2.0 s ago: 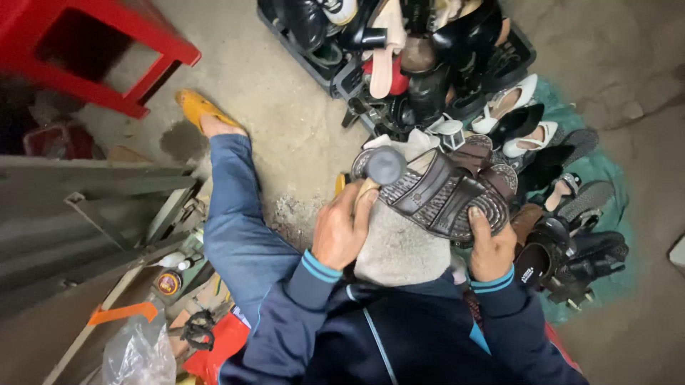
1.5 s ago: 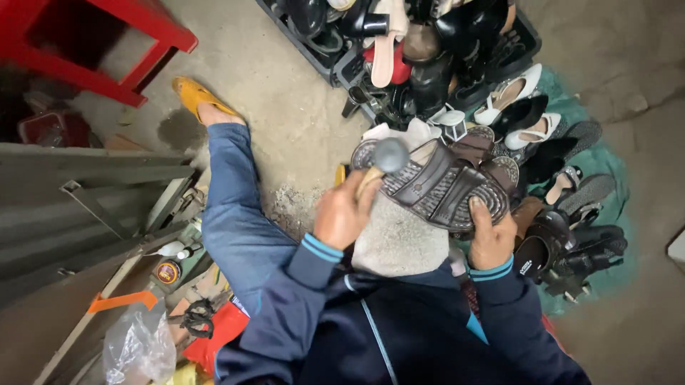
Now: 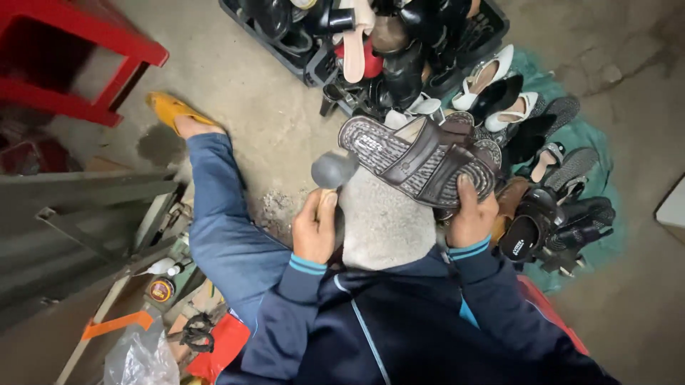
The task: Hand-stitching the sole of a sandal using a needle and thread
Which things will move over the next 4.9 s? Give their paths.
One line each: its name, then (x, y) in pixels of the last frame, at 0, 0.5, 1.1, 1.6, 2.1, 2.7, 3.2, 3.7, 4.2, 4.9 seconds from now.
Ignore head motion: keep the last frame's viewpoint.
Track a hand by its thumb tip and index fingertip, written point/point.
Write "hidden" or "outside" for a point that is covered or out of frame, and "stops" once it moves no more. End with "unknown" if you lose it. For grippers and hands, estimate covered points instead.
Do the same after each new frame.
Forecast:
dark brown two-strap sandal: (417, 161) (409, 166) (407, 164) (396, 151) (387, 148) (383, 139) (386, 139) (387, 142) (390, 118) (416, 118)
rubber mallet with wooden handle: (331, 182) (341, 186) (318, 165) (319, 182) (340, 183) (344, 192) (343, 209) (368, 208) (351, 189) (348, 196)
left hand: (331, 196)/(333, 196) (339, 199)/(340, 193) (320, 181)/(320, 200) (321, 200)/(327, 212) (341, 196)/(344, 187) (346, 207)/(347, 198) (340, 225)/(344, 216) (364, 222)/(360, 198) (351, 206)/(345, 189) (348, 212)/(341, 192)
right hand: (469, 173)/(472, 171) (443, 181)/(455, 166) (445, 190)/(455, 167) (430, 182)/(438, 161) (421, 180)/(427, 161) (416, 172)/(425, 155) (421, 177)/(423, 164) (386, 119)/(390, 101) (405, 104)/(407, 97) (436, 116)/(445, 105)

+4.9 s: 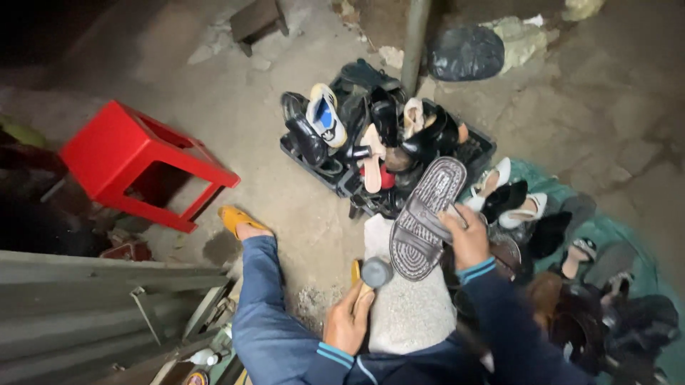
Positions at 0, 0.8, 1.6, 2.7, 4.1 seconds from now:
dark brown two-strap sandal: (426, 218) (435, 221) (456, 226) (438, 248) (413, 288)
rubber mallet with wooden handle: (370, 282) (371, 283) (376, 289) (369, 272) (361, 268)
left hand: (369, 296)/(364, 279) (371, 295)/(367, 277) (371, 302)/(371, 288) (367, 287)/(361, 272) (360, 281)/(360, 267)
right hand: (442, 216)/(450, 207) (446, 213)/(451, 208) (465, 218)/(475, 212) (443, 282)/(445, 289) (402, 283)/(400, 253)

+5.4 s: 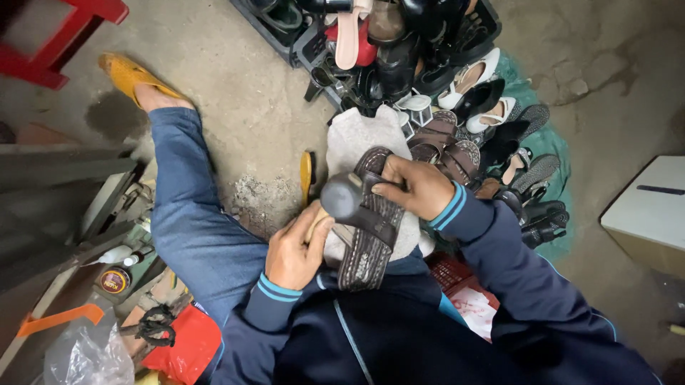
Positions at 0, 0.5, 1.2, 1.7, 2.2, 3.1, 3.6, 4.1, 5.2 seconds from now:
dark brown two-strap sandal: (371, 219) (372, 218) (369, 218) (371, 218) (383, 207) (377, 183) (394, 177) (378, 176) (388, 171)
rubber mallet with wooden handle: (334, 207) (324, 206) (296, 193) (324, 194) (313, 182) (314, 196) (318, 191) (304, 187) (356, 197)
left hand: (329, 220)/(324, 201) (319, 226)/(321, 211) (302, 212)/(308, 227) (321, 208)/(319, 196) (320, 200)/(318, 186) (341, 224)/(321, 206) (336, 218)/(319, 201) (324, 210)/(305, 197) (351, 213)/(338, 217)
right hand: (377, 189)/(390, 182) (374, 187)/(385, 180) (372, 187)/(384, 181) (375, 185)/(386, 179) (398, 171)/(411, 161) (379, 190)/(402, 180) (400, 182)/(411, 202) (384, 190)/(405, 193) (385, 193)/(403, 193)

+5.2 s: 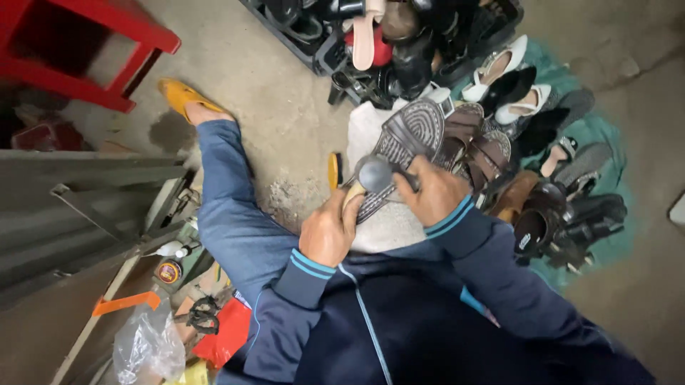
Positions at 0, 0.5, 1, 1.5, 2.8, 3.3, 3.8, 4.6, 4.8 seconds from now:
dark brown two-strap sandal: (398, 158) (394, 162) (397, 157) (388, 162) (394, 165) (395, 170) (401, 183) stops
rubber mallet with wooden handle: (366, 183) (349, 174) (359, 181) (344, 182) (349, 184) (337, 170) (347, 162) (346, 160) (334, 166)
left hand: (362, 197)/(351, 203) (345, 188)/(345, 185) (353, 197)/(347, 201) (339, 196)/(340, 192) (347, 200)/(347, 188) (335, 192)/(342, 197) (346, 179)/(343, 167) (344, 176)/(345, 169) (333, 187)/(337, 192)
right hand: (397, 179)/(415, 178) (398, 170)/(419, 142) (395, 170)/(424, 121) (396, 169)/(415, 132) (390, 133)/(408, 128) (399, 136)/(417, 134) (401, 149)/(417, 145) (394, 153)/(414, 145) (398, 149)/(417, 141)

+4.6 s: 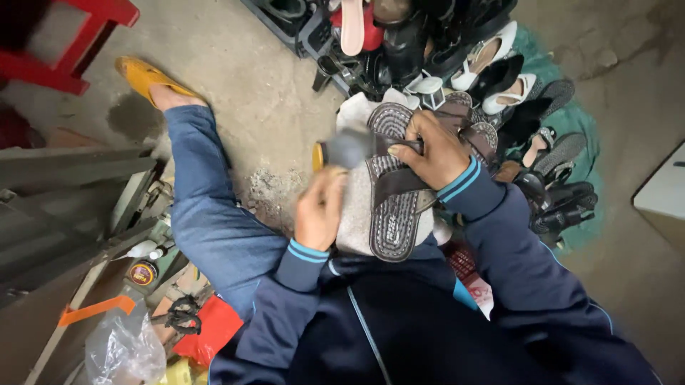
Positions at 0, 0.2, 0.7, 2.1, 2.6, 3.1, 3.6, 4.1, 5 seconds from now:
dark brown two-strap sandal: (395, 182) (398, 181) (401, 180) (407, 159) (406, 165) (404, 173) (403, 174) (420, 172) (401, 156)
rubber mallet with wooden handle: (344, 160) (331, 167) (351, 187) (339, 180) (340, 165) (351, 161) (353, 152) (354, 189) (301, 131)
left hand: (342, 178)/(342, 170) (330, 190)/(334, 195) (345, 204)/(342, 192) (342, 199)/(338, 193) (335, 186)/(344, 184) (348, 175)/(352, 169) (352, 167)/(355, 160) (370, 222)/(358, 198) (307, 158)/(310, 146)
right hand: (393, 153)/(414, 144) (397, 148)/(417, 141) (400, 145)/(422, 140) (421, 119)/(440, 123) (413, 127)/(434, 128) (407, 136)/(427, 135) (406, 139)/(427, 140) (442, 150)/(452, 156) (397, 183)/(420, 152)

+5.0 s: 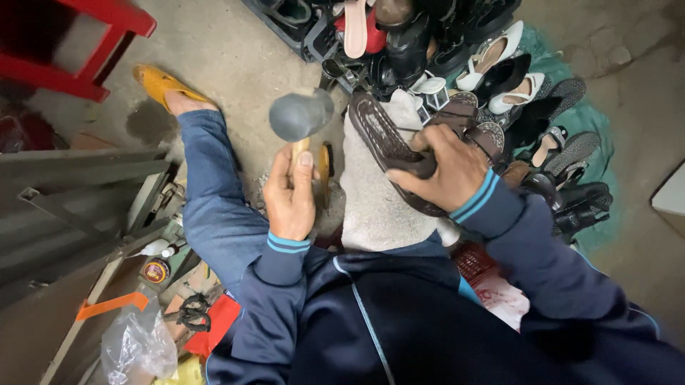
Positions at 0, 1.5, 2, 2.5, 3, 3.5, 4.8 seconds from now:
dark brown two-strap sandal: (398, 153) (395, 144) (390, 134) (391, 133) (379, 138) (414, 168) (399, 171)
rubber mallet with wooden handle: (300, 130) (298, 165) (295, 157) (288, 169) stops
yellow shoe brush: (324, 169) (324, 169) (324, 169) (324, 169) (320, 150) (308, 163) (372, 196)
left hand: (305, 156)/(308, 144) (304, 184)/(298, 175) (303, 176)/(291, 158) (336, 183)/(321, 178) (322, 166)/(314, 165) (297, 185)/(299, 166) (371, 224)/(365, 196)
right hand: (395, 180)/(417, 149) (400, 154)/(416, 153) (393, 143)/(408, 138) (391, 143)/(405, 141) (383, 149)/(395, 134) (418, 176)/(434, 179) (377, 204)/(376, 176)

